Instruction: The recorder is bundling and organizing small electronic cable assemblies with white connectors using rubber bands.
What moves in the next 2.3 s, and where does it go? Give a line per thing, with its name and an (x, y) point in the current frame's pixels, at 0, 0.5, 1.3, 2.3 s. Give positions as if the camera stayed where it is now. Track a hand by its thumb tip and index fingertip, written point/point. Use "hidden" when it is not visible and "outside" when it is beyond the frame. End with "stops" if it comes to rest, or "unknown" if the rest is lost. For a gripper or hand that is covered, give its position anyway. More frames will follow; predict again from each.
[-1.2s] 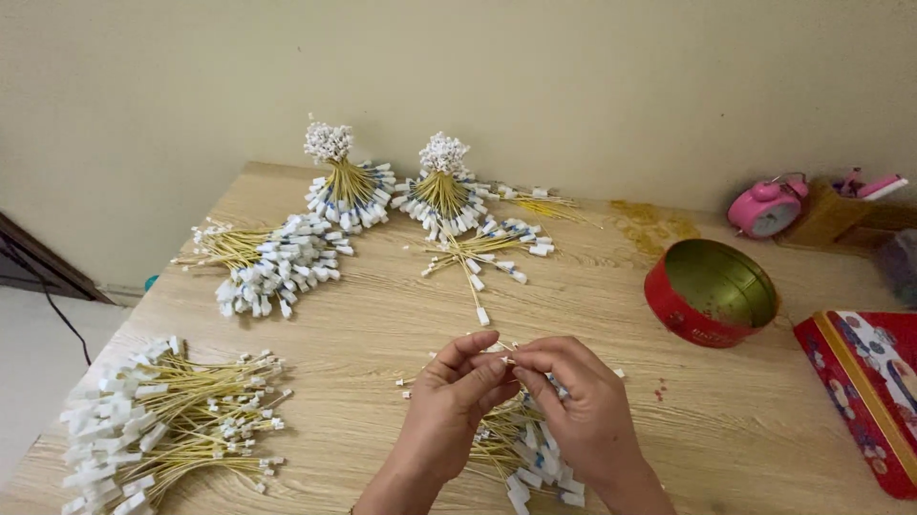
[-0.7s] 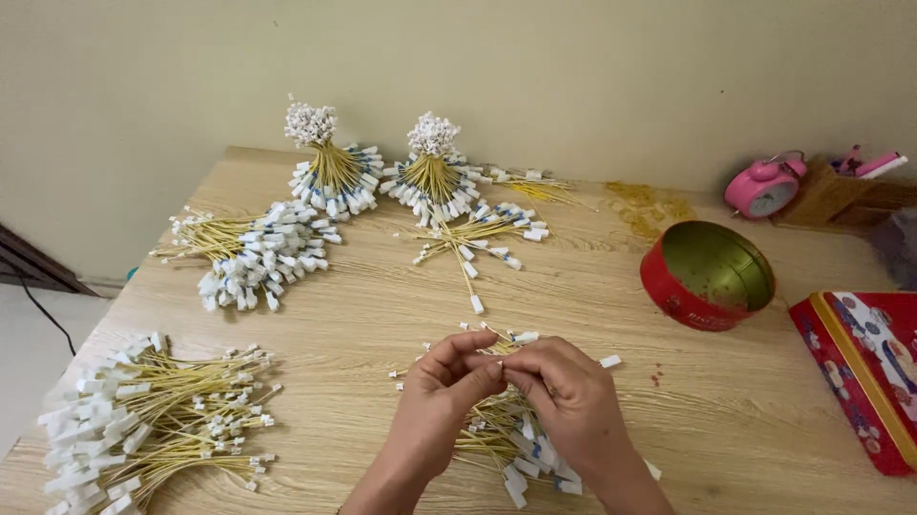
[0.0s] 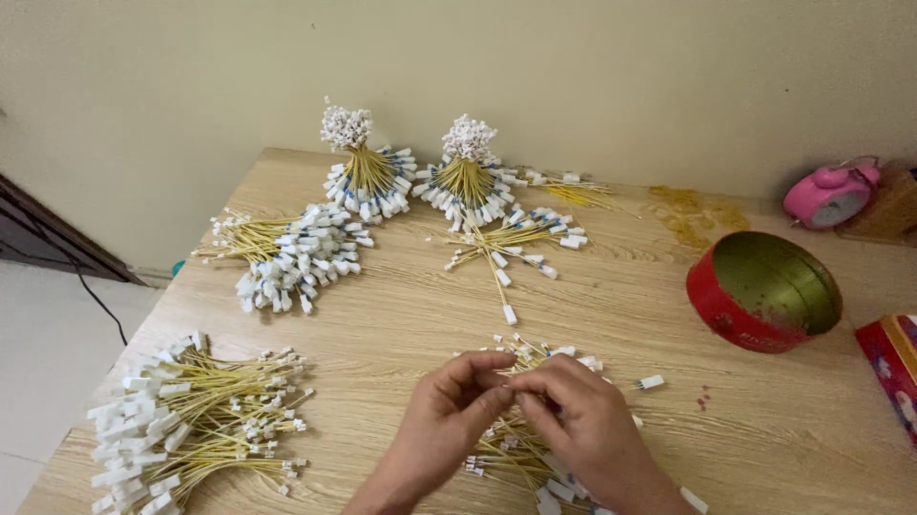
yellow cable with white connectors: (513, 389) (481, 251) hidden hidden
left hand: (507, 394)/(513, 366) (469, 255)/(470, 242) (492, 186)/(495, 190) (483, 311)/(485, 312)
right hand: (522, 401)/(519, 386) (516, 414)/(518, 390) (726, 387)/(726, 387) (633, 375)/(621, 370)

